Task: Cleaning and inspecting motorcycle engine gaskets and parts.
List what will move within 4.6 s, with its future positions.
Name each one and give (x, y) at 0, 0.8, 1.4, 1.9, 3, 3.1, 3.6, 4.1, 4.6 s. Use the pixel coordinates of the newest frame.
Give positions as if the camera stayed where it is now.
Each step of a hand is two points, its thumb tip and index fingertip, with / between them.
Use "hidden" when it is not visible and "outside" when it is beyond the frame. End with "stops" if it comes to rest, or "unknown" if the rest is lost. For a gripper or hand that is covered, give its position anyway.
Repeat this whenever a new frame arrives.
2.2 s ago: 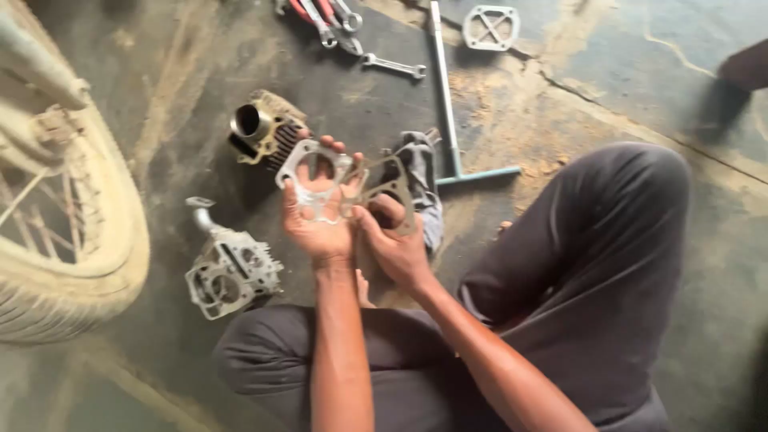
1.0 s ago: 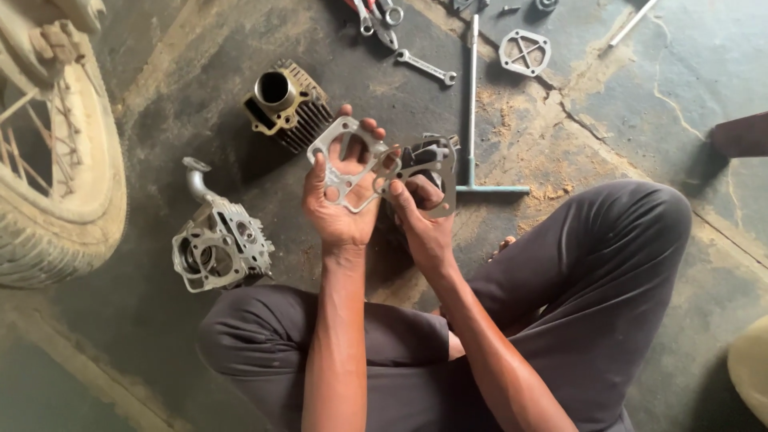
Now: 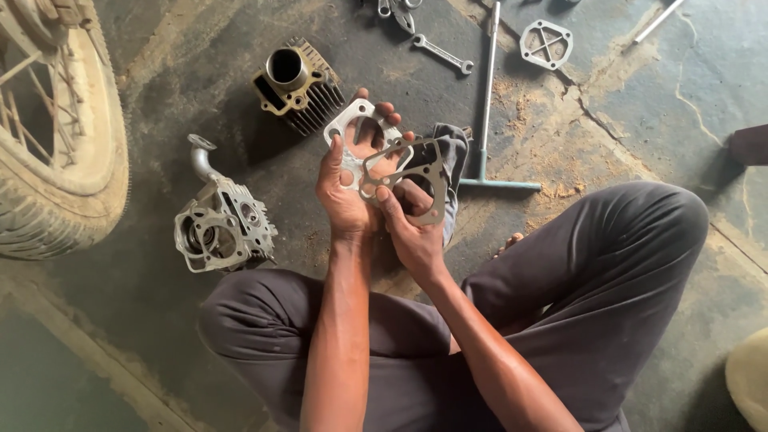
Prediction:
tan-gray gasket: (406, 179) (411, 192) (407, 196) (408, 196) (413, 203) (412, 203) (402, 196) (405, 185) (401, 186)
left hand: (333, 139)/(362, 96) (332, 141)/(363, 95) (322, 141)/(360, 98) (321, 139)/(360, 98) (322, 139)/(364, 98) (320, 138)/(363, 96) (315, 137)/(357, 96) (313, 137)/(361, 97) (308, 134)/(354, 94)
right hand: (381, 193)/(383, 210) (386, 200)/(383, 222) (381, 198)/(383, 222) (384, 200)/(386, 223) (389, 206)/(387, 229) (387, 205)/(384, 226) (378, 198)/(380, 222) (379, 187)/(383, 208) (379, 191)/(385, 211)

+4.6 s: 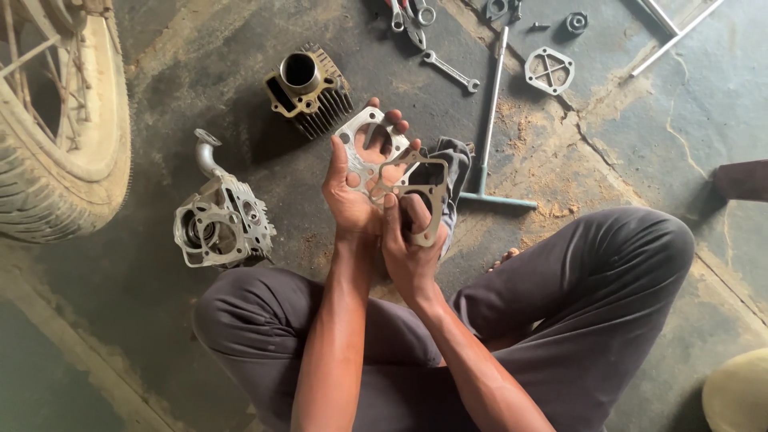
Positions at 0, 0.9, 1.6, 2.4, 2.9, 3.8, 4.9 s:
silver metal gasket: (371, 151) (370, 150) (375, 154) (374, 154) (372, 149) (375, 149) (417, 181)
tan-gray gasket: (412, 196) (408, 197) (413, 186) (414, 162) (406, 160) (405, 160) (503, 218)
left hand: (328, 138)/(374, 104) (328, 137)/(373, 103) (334, 140)/(378, 107) (328, 138)/(375, 104) (322, 136)/(373, 100) (322, 138)/(377, 103) (368, 157)/(421, 119)
right hand: (390, 198)/(394, 219) (387, 197)/(395, 217) (387, 186)/(391, 202) (395, 172)/(394, 190) (386, 174)/(388, 188) (385, 170)/(389, 187) (487, 211)/(528, 173)

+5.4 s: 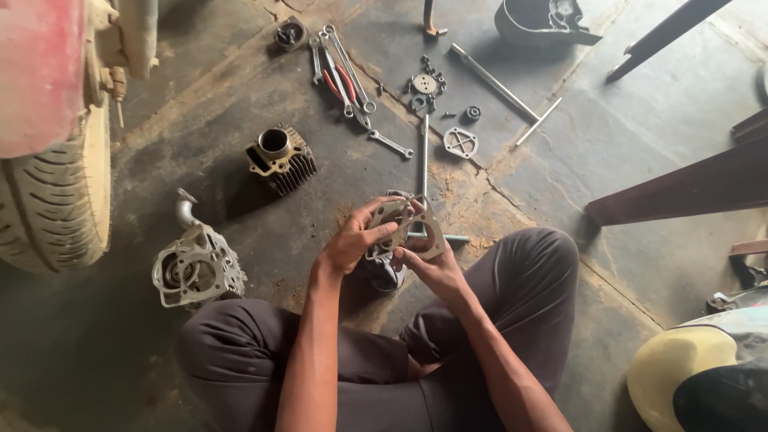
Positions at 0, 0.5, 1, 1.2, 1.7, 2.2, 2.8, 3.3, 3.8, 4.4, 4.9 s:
silver metal gasket: (388, 228) (357, 203) (363, 210) (367, 211) (371, 215) (377, 230) (376, 244) (368, 256) (373, 230) (380, 236) (383, 233)
tan-gray gasket: (418, 236) (369, 198) (376, 197) (380, 199) (416, 200) (371, 190) (362, 191) (339, 198) (338, 193) (345, 194) (370, 202)
left hand: (394, 225)/(407, 204) (362, 204)/(360, 181) (362, 207)/(361, 187) (364, 211)/(365, 190) (367, 206)/(374, 195) (372, 204)/(381, 206) (338, 192)/(379, 193) (338, 194)/(359, 174) (291, 188)/(354, 167) (312, 188)/(356, 167) (372, 217)/(370, 177)
right hand: (398, 252)/(414, 204) (469, 206)/(432, 201) (449, 220)/(427, 207) (442, 220)/(427, 213) (439, 218)/(434, 214) (402, 205)/(402, 206) (387, 214)/(382, 217) (377, 227)/(376, 234) (392, 210)/(390, 188) (393, 213)/(389, 207) (401, 211)/(395, 204)

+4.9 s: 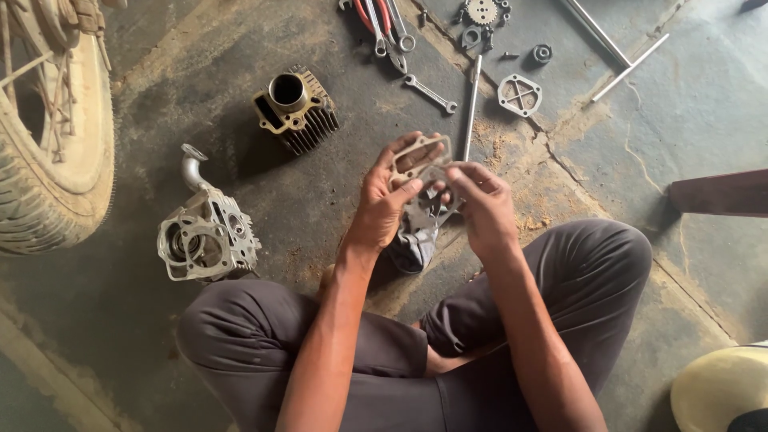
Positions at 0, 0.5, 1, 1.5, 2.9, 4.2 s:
silver metal gasket: (430, 202) (445, 167) (472, 167) (472, 167) (471, 174) (453, 194)
tan-gray gasket: (419, 166) (402, 165) (415, 172) (401, 182) (393, 171) (392, 168)
left hand: (421, 185)/(422, 134) (411, 176)/(400, 133) (402, 170)/(405, 139) (333, 160)/(385, 192) (401, 176)/(406, 153) (414, 181)/(418, 155)
right hand: (455, 178)/(447, 167) (433, 199)/(442, 155) (467, 176)/(457, 163) (440, 186)/(446, 162) (447, 191)/(449, 175) (434, 197)/(432, 201)

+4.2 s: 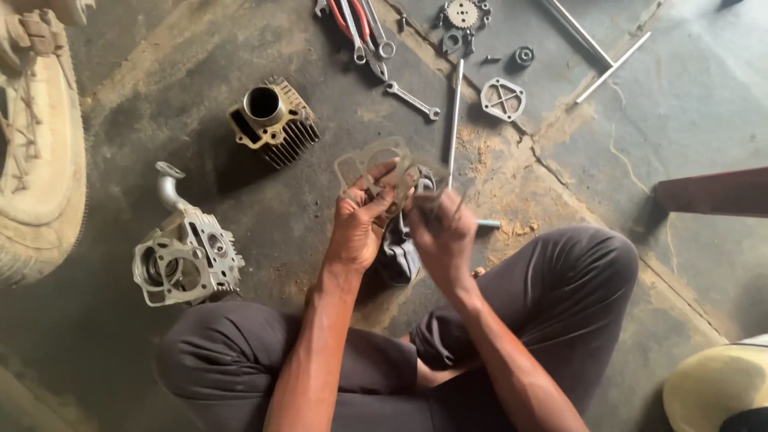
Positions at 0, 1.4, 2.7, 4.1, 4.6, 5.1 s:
silver metal gasket: (437, 199) (445, 174) (432, 190) (469, 182) (462, 175) (426, 195)
tan-gray gasket: (373, 174) (374, 170) (379, 177) (389, 179) (387, 173) (355, 179)
left hand: (396, 188)/(399, 160) (395, 193)/(395, 162) (405, 199)/(391, 164) (399, 194)/(389, 164) (385, 190)/(395, 159) (360, 179)/(373, 152)
right hand: (418, 203)/(415, 207) (425, 183)/(425, 184) (416, 198)/(418, 204) (442, 191)/(433, 193) (435, 190)/(428, 188) (402, 213)/(397, 211)

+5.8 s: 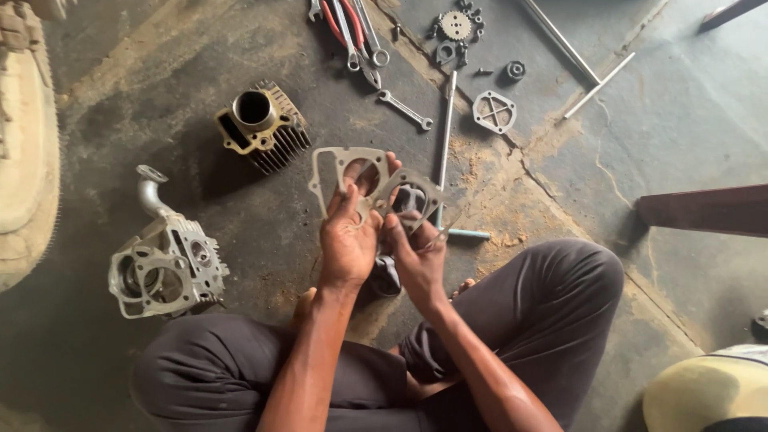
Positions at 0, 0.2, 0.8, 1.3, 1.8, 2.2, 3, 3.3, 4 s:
silver metal gasket: (415, 206) (409, 206) (428, 205) (430, 203) (428, 204) (443, 190) (467, 172) (461, 174) (445, 178)
tan-gray gasket: (349, 184) (344, 181) (353, 183) (353, 184) (356, 181) (351, 185) (396, 205) (389, 188) (387, 209)
left hand: (349, 186)/(368, 156) (340, 186)/(362, 152) (362, 192)/(378, 164) (354, 187)/(376, 156) (352, 185)/(376, 158) (359, 187)/(372, 155) (384, 216)/(378, 153) (349, 184)/(379, 154) (383, 190)/(409, 182)
right hand: (391, 220)/(384, 225) (388, 222)/(383, 230) (401, 218)/(394, 226) (404, 216)/(395, 220) (401, 216)/(393, 217) (428, 210)/(418, 206) (448, 191)/(428, 191) (443, 195)/(425, 188) (422, 197)/(420, 186)

